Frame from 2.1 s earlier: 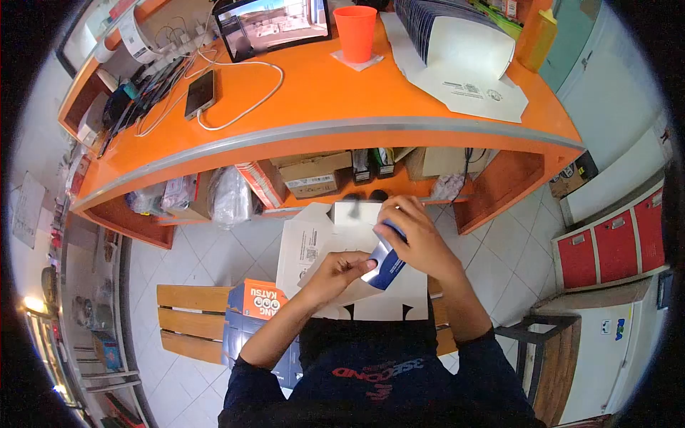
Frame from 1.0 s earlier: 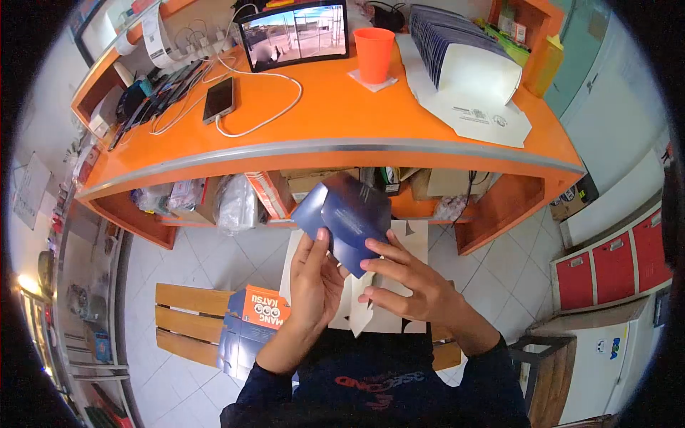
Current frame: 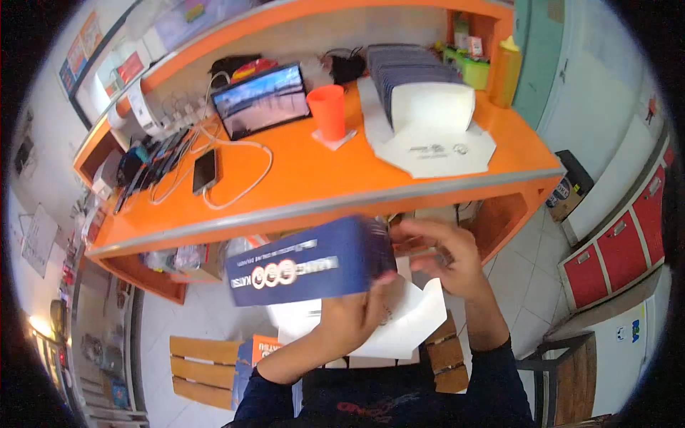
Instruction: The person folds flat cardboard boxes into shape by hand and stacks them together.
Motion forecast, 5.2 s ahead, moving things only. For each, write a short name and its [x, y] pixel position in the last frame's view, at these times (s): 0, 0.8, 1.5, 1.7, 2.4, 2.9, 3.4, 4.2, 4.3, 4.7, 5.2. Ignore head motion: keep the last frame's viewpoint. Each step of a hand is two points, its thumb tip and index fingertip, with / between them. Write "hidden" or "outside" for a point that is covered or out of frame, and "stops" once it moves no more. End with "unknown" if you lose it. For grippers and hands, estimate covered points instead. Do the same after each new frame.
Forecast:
navy and white cardboard food box: [337, 276] [434, 137] [434, 139] [434, 139] [434, 142] [433, 138] [436, 130] stops
navy and white cardboard food box: [362, 300] [362, 300] [362, 300] [362, 300] [362, 300] [362, 300] [362, 300] [358, 306] [351, 311] [357, 318] [359, 317]
left hand: [385, 281]/[385, 269] [400, 137]/[378, 118] [398, 105]/[396, 82] [398, 102]/[397, 82] [410, 146]/[381, 90] [399, 138]/[374, 91] [404, 97]/[397, 78] [344, 347]/[353, 308] [339, 360]/[348, 321] [345, 367]/[360, 332] [346, 366]/[360, 330]
right hand: [403, 285]/[402, 232] [470, 105]/[478, 90] [475, 112]/[473, 97] [477, 109]/[472, 100] [469, 136]/[471, 128] [465, 135]/[472, 112] [470, 93]/[461, 81] [406, 267]/[414, 248] [399, 286]/[406, 266] [399, 278]/[406, 258] [406, 280]/[411, 267]

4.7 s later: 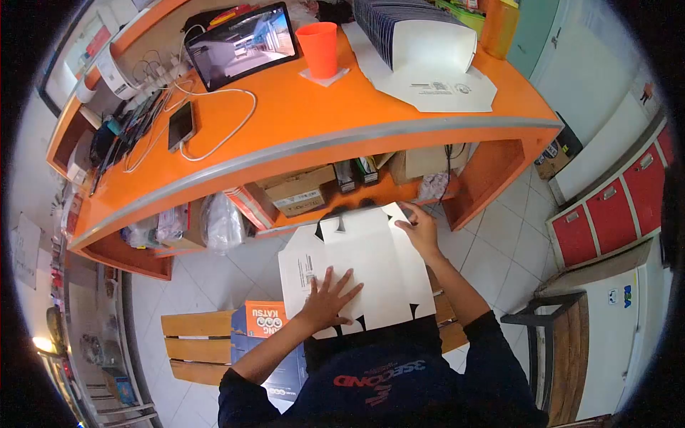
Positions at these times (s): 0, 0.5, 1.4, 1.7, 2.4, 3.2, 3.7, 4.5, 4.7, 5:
navy and white cardboard food box: [359, 270] [361, 269] [358, 268] [363, 266] [344, 246] [266, 254] [307, 233] [341, 264] [359, 221] [346, 248]
left hand: [349, 325]/[362, 285] [350, 325]/[361, 284] [349, 315]/[355, 278] [356, 238]/[343, 213] [326, 230]/[337, 218] [288, 280]/[287, 256] [334, 289]/[342, 281] [349, 282]/[334, 249] [317, 313]/[276, 231] [338, 316]/[343, 298]
right hand: [398, 225]/[404, 203] [406, 226]/[411, 212] [407, 230]/[408, 222] [412, 238]/[416, 238] [408, 223]/[420, 201] [333, 315]/[299, 279] [356, 239]/[340, 217] [356, 263]/[355, 258] [420, 190]/[411, 198] [412, 185]/[403, 181]

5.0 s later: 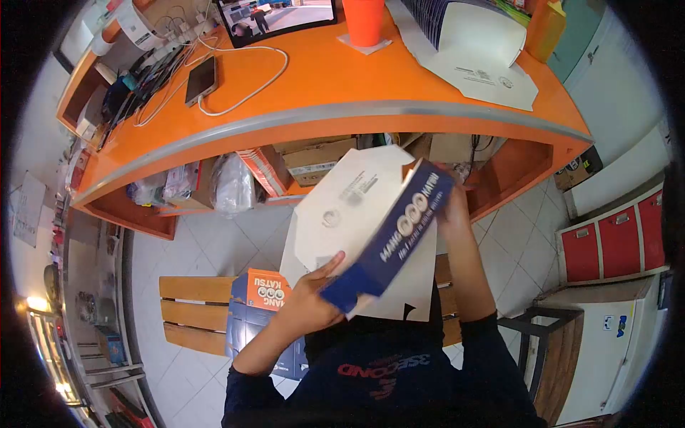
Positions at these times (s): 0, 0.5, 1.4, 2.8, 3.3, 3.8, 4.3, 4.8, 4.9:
navy and white cardboard food box: [372, 227] [361, 235] [341, 206] [520, 64] [479, 71] [483, 69] [480, 70] [476, 69] [473, 70]
left hand: [351, 299]/[360, 280] [367, 260]/[367, 262] [324, 209]/[334, 192] [548, 90]/[541, 72] [443, 47]/[427, 10] [460, 43]/outside [462, 30]/outside [455, 40]/outside [454, 57]/outside
right hand: [444, 170]/[435, 165] [414, 224]/[417, 216] [360, 269]/[352, 257] [575, 76]/[579, 62] [529, 55]/[532, 40] [533, 61]/[530, 39] [533, 59]/[523, 45] [518, 52]/[520, 61] [512, 65]/[516, 67]

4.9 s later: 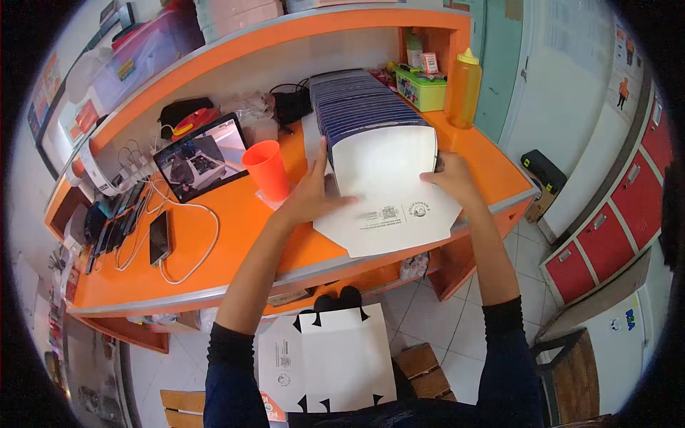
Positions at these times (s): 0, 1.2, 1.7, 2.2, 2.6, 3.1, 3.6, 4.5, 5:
navy and white cardboard food box: [331, 360] [331, 360] [331, 360] [323, 369] [266, 385] [249, 373] [296, 369] [296, 362] [291, 365]
left hand: [353, 195]/[318, 136] [339, 147]/[336, 127] [339, 177]/[325, 154] [320, 395]/[317, 369] [251, 387]/[258, 382] [260, 395]/[263, 388] [299, 398]/[300, 385] [312, 390]/[303, 384] [322, 395]/[313, 392]
right hand: [421, 168]/[428, 164] [425, 129]/[415, 115] [440, 140]/[445, 126] [353, 336]/[344, 329] [310, 416]/[273, 405] [267, 399]/[253, 372] [297, 375]/[289, 363] [320, 370]/[312, 372] [323, 380]/[311, 382]

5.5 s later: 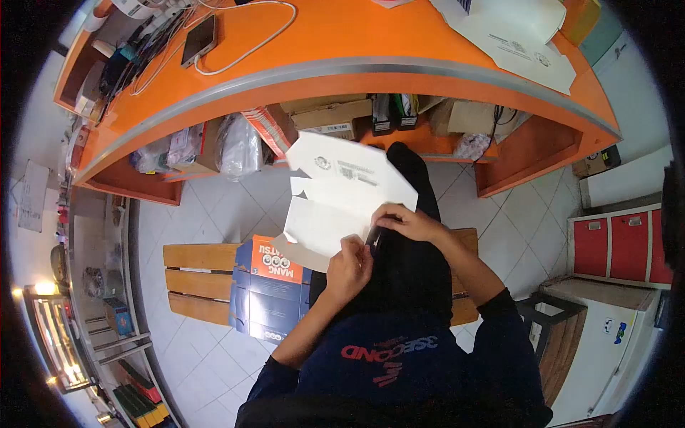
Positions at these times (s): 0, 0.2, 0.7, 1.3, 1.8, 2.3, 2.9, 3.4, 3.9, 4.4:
navy and white cardboard food box: [342, 203] [338, 208] [381, 196] [389, 186] [403, 189] [395, 202] [394, 153] [476, 129] [595, 48] [560, 17]
left hand: [366, 249]/[355, 238] [368, 247]/[356, 235] [347, 299]/[351, 228] [387, 241]/[389, 236] [406, 210]/[409, 209] [411, 197]/[415, 200] [393, 163]/[411, 154] [526, 177]/[519, 173] [582, 88]/[583, 74] [476, 6]/outside
right hand: [377, 224]/[373, 223] [379, 233]/[373, 230] [428, 159]/[427, 174] [416, 230]/[401, 202] [433, 181]/[443, 171] [419, 199]/[415, 182] [425, 208]/[438, 175] [513, 184]/[541, 139] [599, 72]/[603, 51] [576, 37]/[574, 15]

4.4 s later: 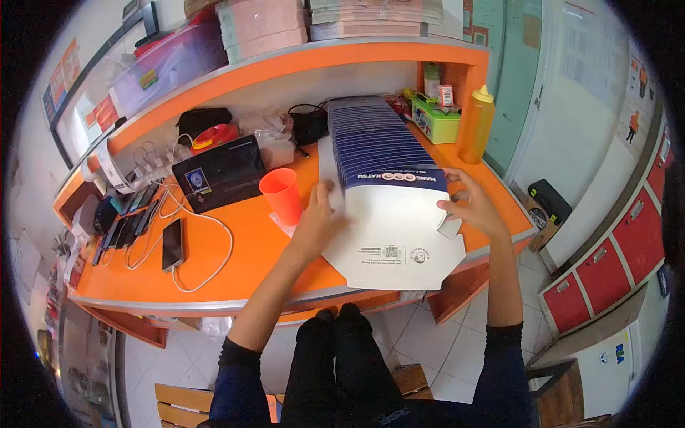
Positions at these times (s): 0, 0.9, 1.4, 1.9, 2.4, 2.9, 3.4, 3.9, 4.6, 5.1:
left hand: [351, 219]/[331, 185] [361, 227]/[332, 172] [358, 234]/[330, 176] [355, 226]/[332, 170] [354, 224]/[333, 175] [352, 226]/[334, 179] [358, 200]/[346, 157] [353, 188]/[352, 169] [304, 359]/[300, 345] outside
right hand: [439, 204]/[443, 170] [430, 213]/[435, 203] [429, 218]/[440, 192] [433, 199]/[444, 159] [429, 199]/[440, 199] [430, 204]/[438, 201] [438, 180]/[446, 170] [436, 172]/[437, 164] [396, 280]/[395, 269] [260, 397]/[260, 386]

